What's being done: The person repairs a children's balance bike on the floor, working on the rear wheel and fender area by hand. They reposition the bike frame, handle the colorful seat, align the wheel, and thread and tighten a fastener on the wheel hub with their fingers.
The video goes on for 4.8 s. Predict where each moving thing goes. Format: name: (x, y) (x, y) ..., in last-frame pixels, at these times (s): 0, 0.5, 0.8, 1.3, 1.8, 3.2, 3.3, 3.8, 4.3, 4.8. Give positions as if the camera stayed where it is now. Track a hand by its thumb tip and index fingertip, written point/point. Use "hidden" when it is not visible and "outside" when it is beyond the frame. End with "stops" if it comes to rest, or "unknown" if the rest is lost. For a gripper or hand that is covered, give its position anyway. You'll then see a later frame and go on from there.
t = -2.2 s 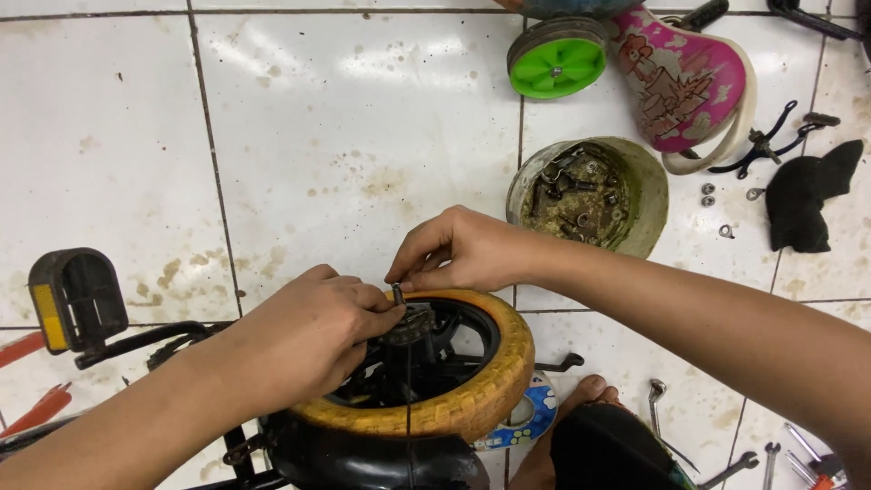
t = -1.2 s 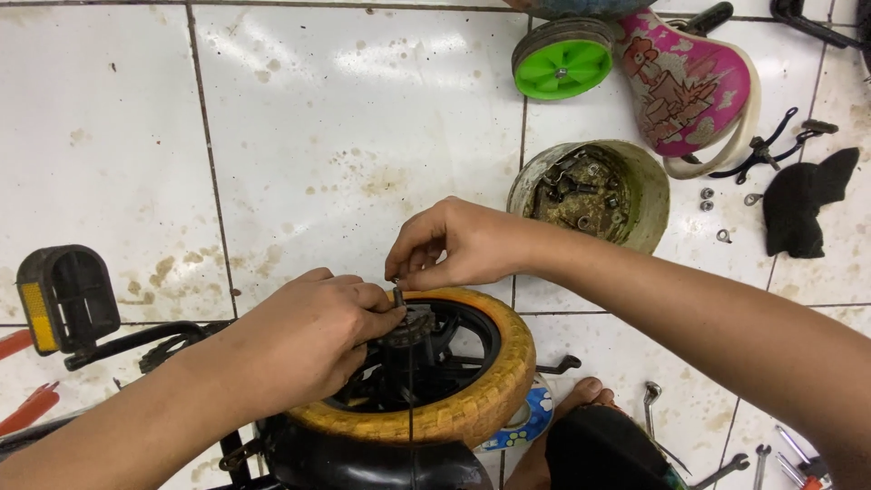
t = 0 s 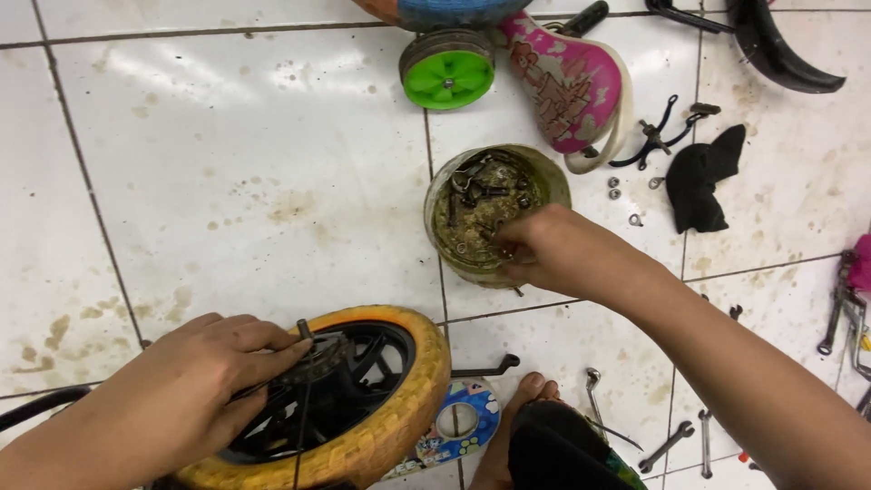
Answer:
small metal nut: (461, 249) (461, 249) (461, 249) (457, 236) (325, 304) (326, 307) (324, 308) stops
left hand: (244, 403)/(296, 358) (236, 402)/(287, 353) (237, 403)/(286, 355) (248, 400)/(299, 351) (277, 384)/(322, 344) (283, 377)/(323, 344) (282, 379)/(323, 344) (279, 377)/(322, 344) (299, 372)/(326, 350) (298, 371)/(326, 349)
right hand: (513, 260)/(502, 251) (615, 187)/(594, 169) (503, 232)/(487, 225) (470, 248)/(460, 229) (350, 311)/(328, 302) (333, 314)/(349, 314) (334, 313)/(342, 314) (337, 313)/(322, 305) (338, 309)/(317, 306) (329, 314)/(323, 300)

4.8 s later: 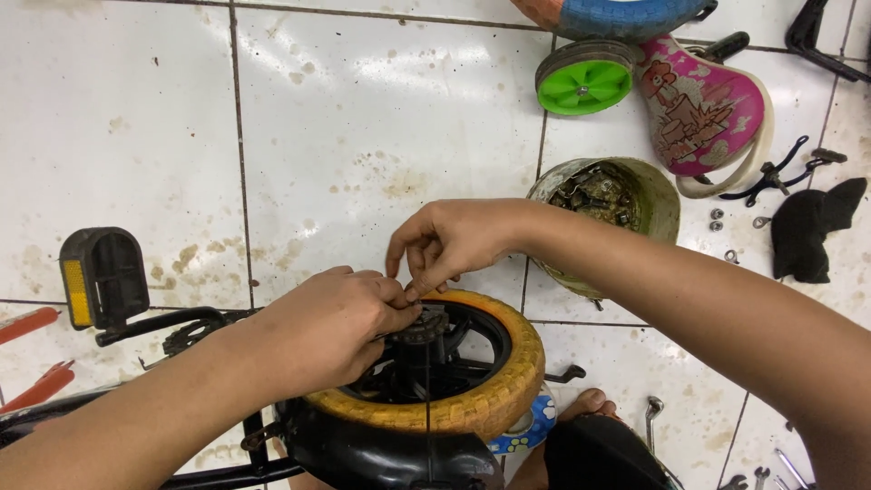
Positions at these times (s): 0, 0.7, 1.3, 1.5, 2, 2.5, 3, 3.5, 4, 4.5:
right hand: (416, 297)/(408, 285) (420, 283)/(411, 292) (426, 291)/(405, 283) (424, 296)/(408, 289) (425, 286)/(423, 288) (437, 272)/(433, 292) (427, 291)/(413, 292) (423, 293)/(416, 296) (408, 287)/(425, 302) (407, 292)/(414, 300)

